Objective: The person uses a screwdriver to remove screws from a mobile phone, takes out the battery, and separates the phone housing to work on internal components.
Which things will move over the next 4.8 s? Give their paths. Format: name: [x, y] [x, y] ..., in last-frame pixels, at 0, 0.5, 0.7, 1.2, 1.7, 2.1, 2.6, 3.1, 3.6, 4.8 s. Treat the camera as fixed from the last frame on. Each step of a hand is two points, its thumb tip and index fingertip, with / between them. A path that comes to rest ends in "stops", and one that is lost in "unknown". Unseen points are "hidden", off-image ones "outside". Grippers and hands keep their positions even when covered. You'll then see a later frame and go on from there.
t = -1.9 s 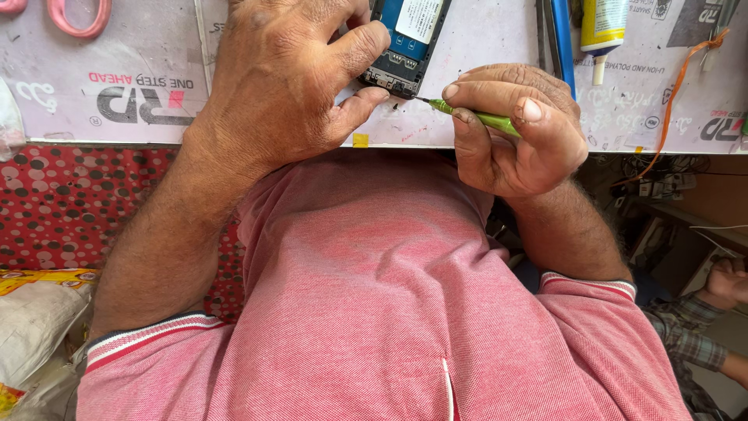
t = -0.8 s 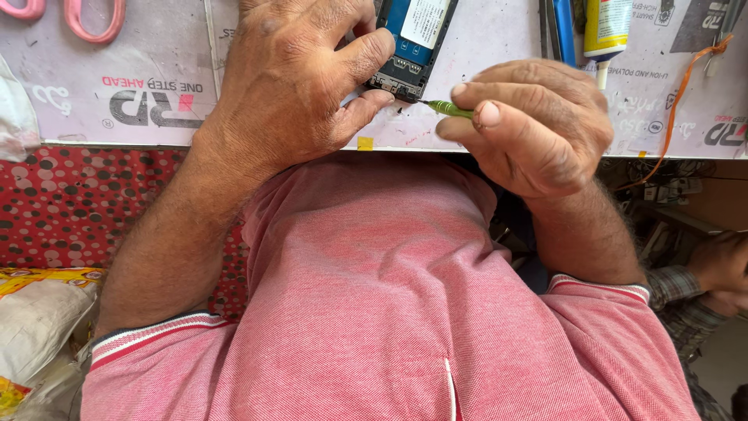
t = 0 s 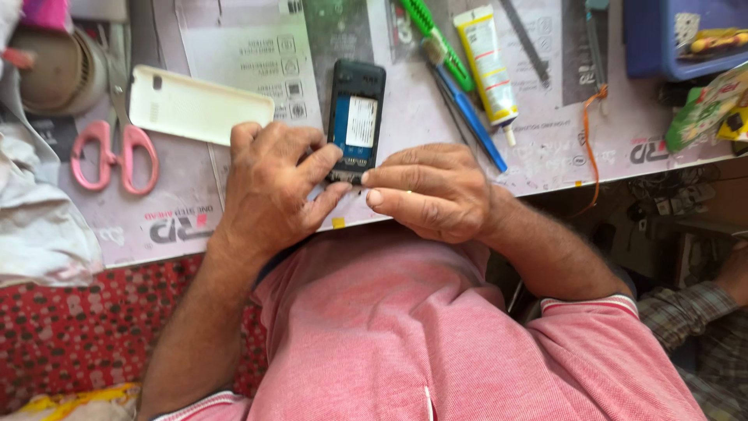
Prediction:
right hand: [377, 205]/[374, 194] [380, 210]/[376, 195] [385, 205]/[378, 194] [385, 195]/[373, 190] [377, 182]/[374, 173] [373, 183]/[369, 172] [370, 183]/[361, 179] [367, 195]/[367, 188] [367, 196]/[365, 188] [360, 196]/[370, 178]

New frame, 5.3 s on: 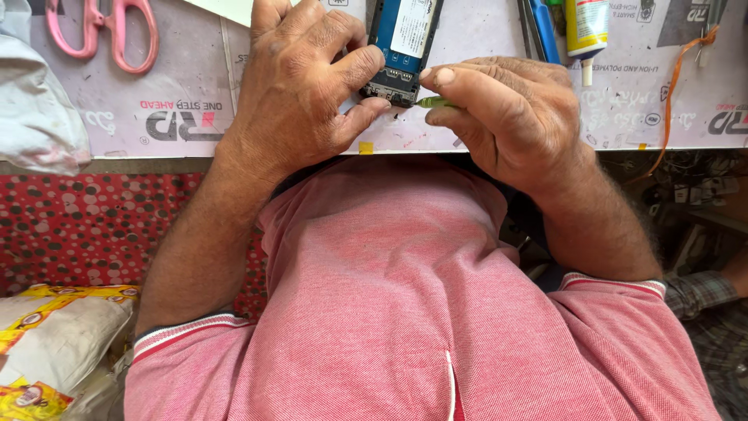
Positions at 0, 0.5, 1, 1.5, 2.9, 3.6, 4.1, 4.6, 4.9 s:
green precision screwdriver: [444, 103] [477, 113] [487, 99] [467, 86] [536, 42] [578, 5] outside stops
mobile phone with open black back: [406, 33] [406, 33] [406, 33] [406, 33] [406, 33] outside [433, 1] [429, 25] [437, 43]
left hand: [382, 108]/[368, 72] [382, 108]/[374, 70] [380, 108]/[370, 67] [379, 107]/[370, 68] [425, 51]/outside [443, 10]/outside outside outside/[420, 6] [426, 12]/[429, 28]
right hand: [421, 118]/[446, 77] [436, 105]/[455, 78] [427, 124]/[465, 76] [440, 101]/[461, 63] [510, 58]/[524, 73] [490, 57]/[516, 55] [446, 67]/outside [450, 17]/[445, 21] outside

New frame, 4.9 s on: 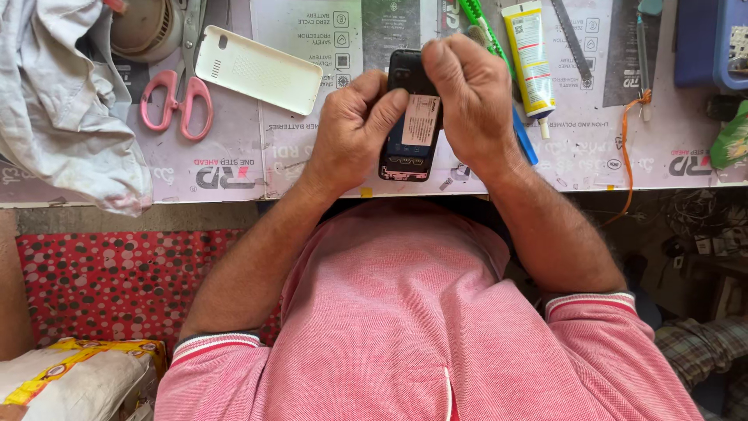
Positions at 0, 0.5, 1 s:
mobile phone with open black back: [411, 115] [395, 114] [355, 93]
left hand: [402, 96]/[407, 105] [375, 78]/[389, 105] [321, 65]/[385, 45]
right hand: [430, 50]/[433, 84] [400, 112]/[400, 70] [358, 166]/[378, 93]

